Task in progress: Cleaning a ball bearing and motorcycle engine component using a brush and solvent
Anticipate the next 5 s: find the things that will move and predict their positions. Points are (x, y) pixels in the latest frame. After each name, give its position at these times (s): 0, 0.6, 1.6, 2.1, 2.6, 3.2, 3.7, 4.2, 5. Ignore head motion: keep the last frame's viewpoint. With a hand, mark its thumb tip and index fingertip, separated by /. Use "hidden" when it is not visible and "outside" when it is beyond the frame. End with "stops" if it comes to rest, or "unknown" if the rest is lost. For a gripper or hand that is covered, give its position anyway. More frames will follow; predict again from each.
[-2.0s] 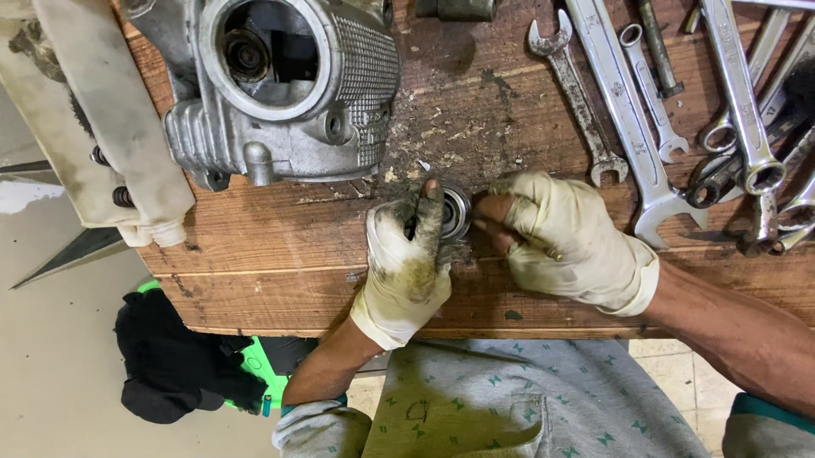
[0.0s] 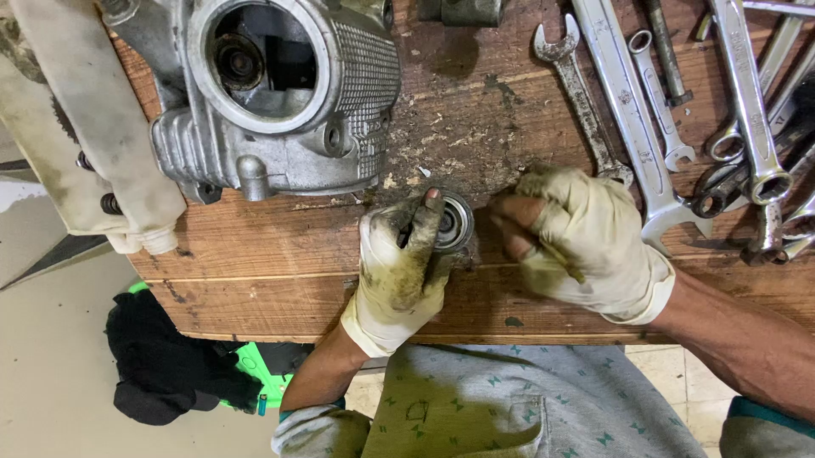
round metal bearing-like part: (444, 221) (438, 232) (444, 233) (449, 236) (435, 228) (455, 247) (472, 263) (457, 253) (431, 421)
thin brass-handled pick tool: (537, 247) (546, 239) (525, 227) (532, 230) (545, 234) (543, 230) (538, 228) (540, 240) (593, 249)
left hand: (443, 251)/(435, 196) (465, 250)/(419, 211) (457, 240)/(428, 230) (466, 248)/(431, 226) (459, 245)/(410, 219) (476, 272)/(436, 234) (482, 287)/(462, 240) (478, 280)/(441, 234) (425, 415)/(444, 340)
right hand: (512, 229)/(497, 205) (498, 234)/(483, 218) (481, 235)/(481, 234) (487, 239)/(471, 224) (492, 238)/(486, 222) (493, 232)/(496, 223) (493, 236)/(495, 233) (495, 237)/(506, 236) (524, 236)/(529, 229)

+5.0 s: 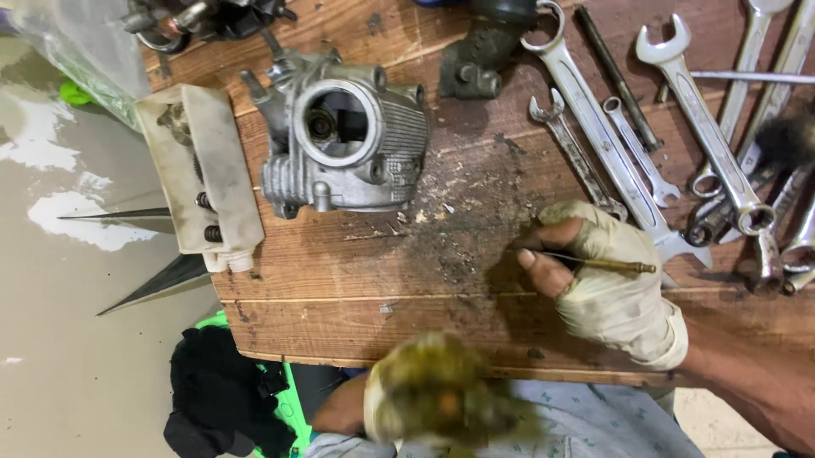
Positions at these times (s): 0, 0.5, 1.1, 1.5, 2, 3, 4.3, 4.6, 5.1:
round metal bearing-like part: (443, 401) (448, 256) (452, 239) (453, 232) (452, 229) (456, 234) (460, 249) stops
thin brass-handled pick tool: (586, 261) (573, 248) (554, 238) (536, 236) (533, 237) (525, 234) (516, 234) stops
left hand: (439, 397)/(457, 331) (473, 295)/(433, 221) (454, 246)/(433, 209) (457, 239)/(449, 197) (457, 237)/(449, 198) (464, 237)/(449, 194) (471, 238)/(462, 216) stops
right hand: (527, 250)/(532, 246) (519, 244)/(524, 238) (512, 228)/(508, 224) (502, 233)/(499, 215) (503, 232)/(506, 223) (489, 238)/(492, 226) (492, 241)/(505, 239) (486, 246)/(493, 245) (487, 244)/(497, 244)

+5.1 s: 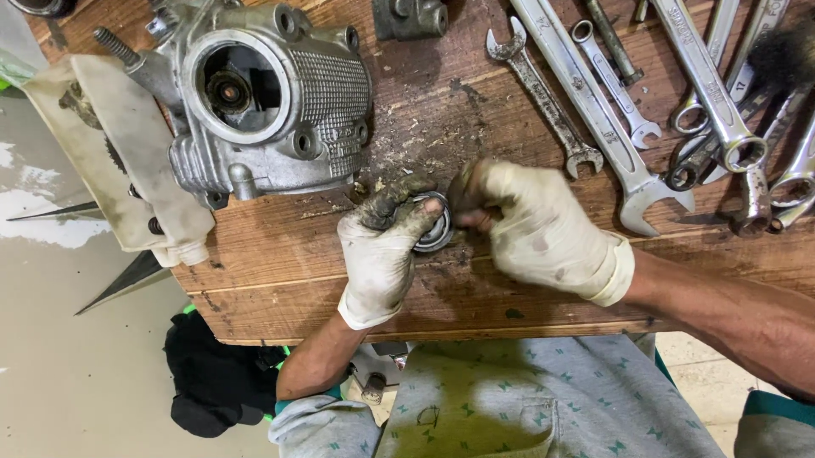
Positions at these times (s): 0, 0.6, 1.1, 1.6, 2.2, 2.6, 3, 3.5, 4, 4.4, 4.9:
round metal bearing-like part: (427, 221) (421, 220) (408, 216) (416, 218) (417, 219) (418, 220) (420, 220) (414, 217) (408, 217) (408, 222) (408, 224)
thin brass-handled pick tool: (481, 206) (480, 224) (498, 205) (490, 196) (491, 193) (486, 200) (485, 201) (484, 199) (487, 230) (494, 216) (493, 210)
left hand: (439, 207)/(427, 186) (440, 202)/(417, 180) (415, 201)/(399, 184) (424, 203)/(407, 183) (427, 206)/(412, 185) (431, 206)/(415, 186) (432, 206)/(416, 186) (424, 204)/(406, 183) (416, 202)/(400, 184) (419, 205)/(403, 189) (415, 205)/(405, 193)
right hand: (454, 214)/(464, 214) (455, 228)/(456, 226) (463, 214)/(473, 203) (454, 207)/(465, 196) (454, 201)/(465, 195) (458, 213)/(464, 207) (460, 215)/(463, 205) (458, 209)/(466, 198) (455, 225)/(461, 224) stops

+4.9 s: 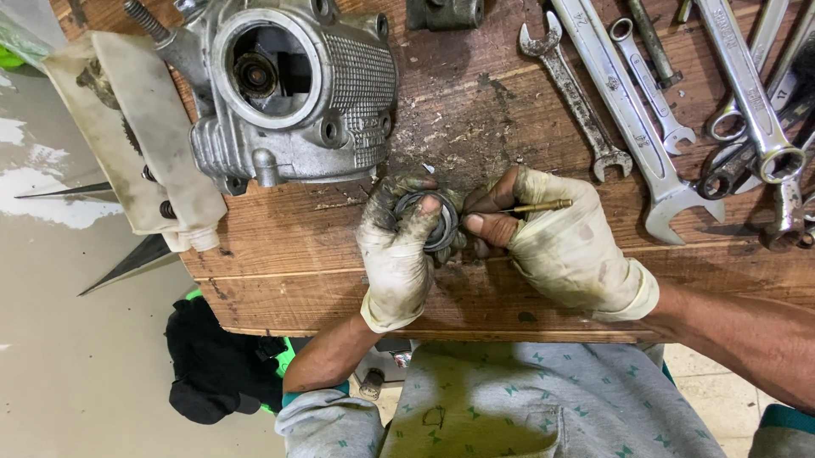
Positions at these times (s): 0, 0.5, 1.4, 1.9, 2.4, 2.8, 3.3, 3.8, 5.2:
round metal bearing-like part: (427, 220) (428, 220) (432, 219) (421, 212) (428, 213) (429, 216) (434, 210) (421, 210) (445, 225)
thin brass-handled pick tool: (516, 210) (509, 215) (496, 251) (522, 237) (511, 240) (506, 253) (507, 256) (495, 276) (508, 229)
left hand: (435, 201)/(425, 188) (438, 201)/(427, 187) (442, 199)/(429, 187) (415, 195)/(411, 181) (412, 211)/(417, 186) (416, 214)/(419, 185) (434, 210)/(423, 177) (433, 201)/(403, 181) (456, 225)/(435, 212)
right hand: (466, 221)/(488, 224) (467, 229)/(477, 227) (466, 249)/(466, 240) (478, 235)/(482, 225) (471, 232)/(462, 193) (493, 227)/(460, 203) (493, 226)/(476, 203) (484, 241)/(474, 229) (488, 218)/(474, 201)

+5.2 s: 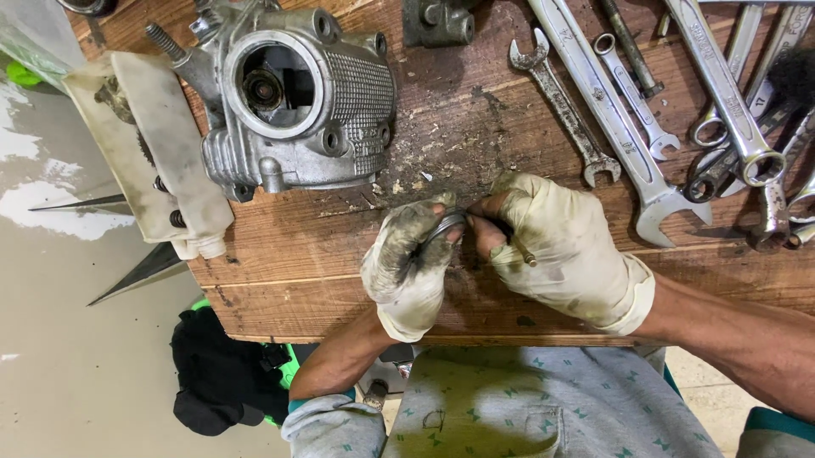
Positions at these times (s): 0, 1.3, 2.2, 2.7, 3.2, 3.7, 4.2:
thin brass-handled pick tool: (504, 233) (519, 199) (501, 217) (491, 219) (490, 226) (492, 228) (501, 220)
left hand: (455, 230)/(434, 216) (445, 214)/(435, 191) (450, 213)/(442, 195) (454, 218)/(445, 203) (446, 211)/(437, 199) stops
right hand: (485, 223)/(472, 206) (477, 214)/(478, 195) (480, 220)/(493, 215) (473, 227)/(476, 220) (470, 237)/(478, 230) (468, 235)/(483, 230) (473, 224)/(484, 218)

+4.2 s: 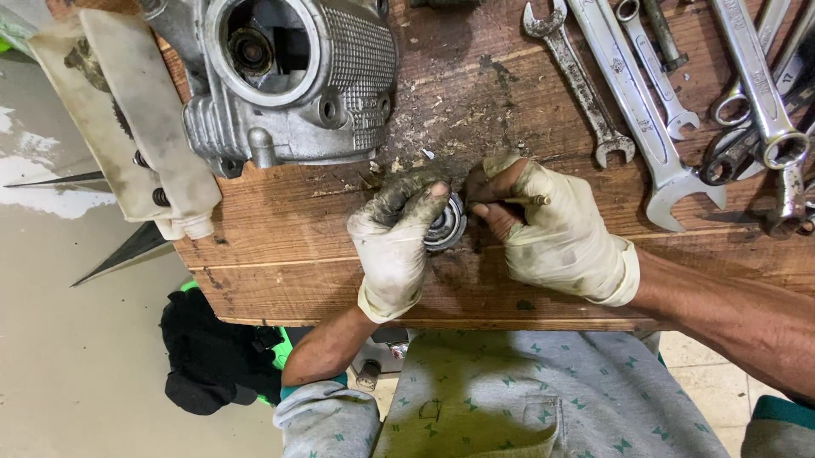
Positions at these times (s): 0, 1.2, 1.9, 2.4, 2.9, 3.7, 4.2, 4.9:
round metal bearing-like part: (438, 221) (429, 214) (420, 206) (436, 201) (437, 206) (440, 217) stops
thin brass-handled pick tool: (506, 201) (508, 225) (498, 222) (503, 206) (491, 215) (484, 218) stops
left hand: (443, 190)/(432, 177) (432, 184)/(412, 171) (421, 205)/(394, 183) (458, 208)/(438, 168) (467, 219)/(434, 172) (466, 227)/(444, 196) (469, 226)/(448, 195) (467, 227)/(454, 199)
right hand: (476, 205)/(487, 198) (460, 222)/(465, 216) (495, 292)/(465, 189) (514, 207)/(515, 201) (488, 219)/(493, 212) (482, 221)/(478, 208) (471, 226)/(469, 215) (484, 218)/(494, 228)

